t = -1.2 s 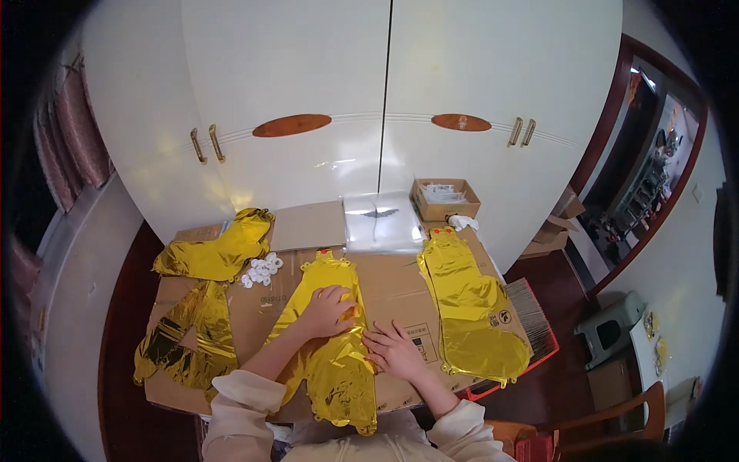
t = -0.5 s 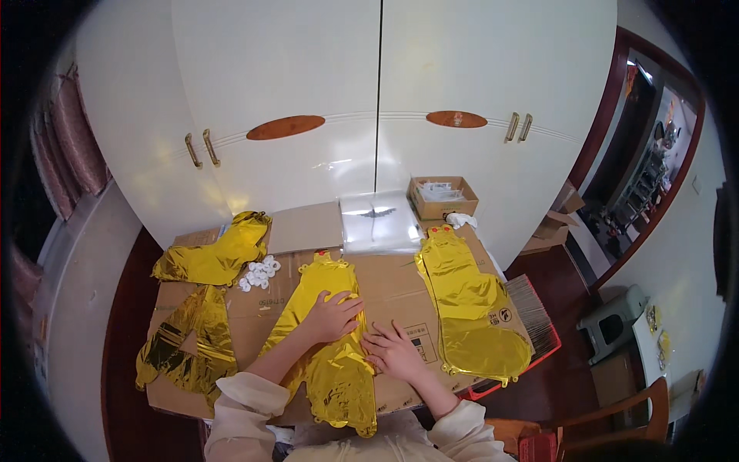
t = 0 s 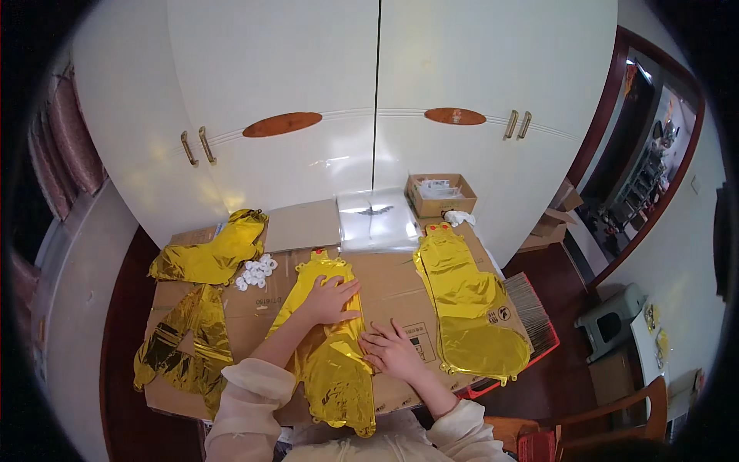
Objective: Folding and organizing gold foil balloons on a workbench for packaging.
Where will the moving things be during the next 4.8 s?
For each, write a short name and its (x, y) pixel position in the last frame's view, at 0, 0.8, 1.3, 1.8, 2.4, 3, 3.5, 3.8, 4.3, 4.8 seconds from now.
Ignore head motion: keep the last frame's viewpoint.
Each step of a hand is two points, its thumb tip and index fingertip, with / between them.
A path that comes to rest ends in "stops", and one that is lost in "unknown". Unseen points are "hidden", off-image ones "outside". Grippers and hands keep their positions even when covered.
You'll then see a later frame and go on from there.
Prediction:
left hand: (358, 316)/(357, 285) (360, 334)/(357, 281) unknown
right hand: (367, 358)/(362, 344) (376, 317)/(363, 306) (388, 333)/(365, 329) (390, 359)/(374, 358) (399, 372)/(379, 372) (404, 375)/(381, 375) (382, 342)/(373, 324) (365, 331)/(365, 309) stops

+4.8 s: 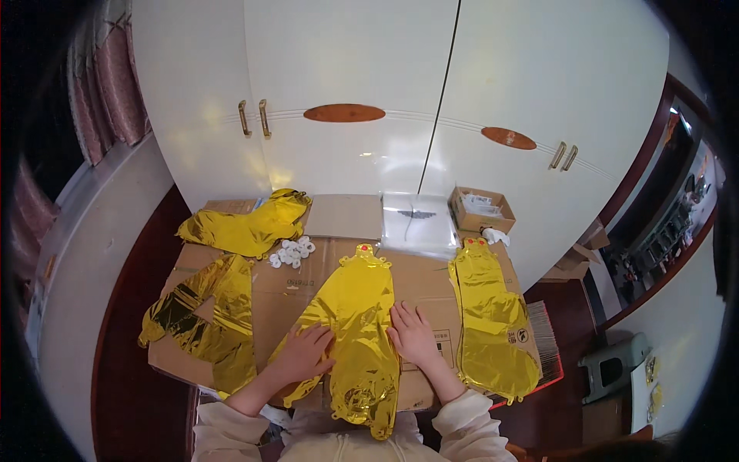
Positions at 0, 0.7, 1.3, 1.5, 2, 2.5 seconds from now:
left hand: (333, 363)/(331, 333) (343, 429)/(341, 412) (362, 419)/(368, 421) (362, 419)/(369, 425) (307, 426)/(304, 427) (294, 377)/(271, 363)
right hand: (390, 329)/(395, 308) (392, 329)/(393, 309) (391, 328)/(392, 309) (391, 328)/(392, 308) (381, 333)/(382, 311) (358, 341)/(353, 320)

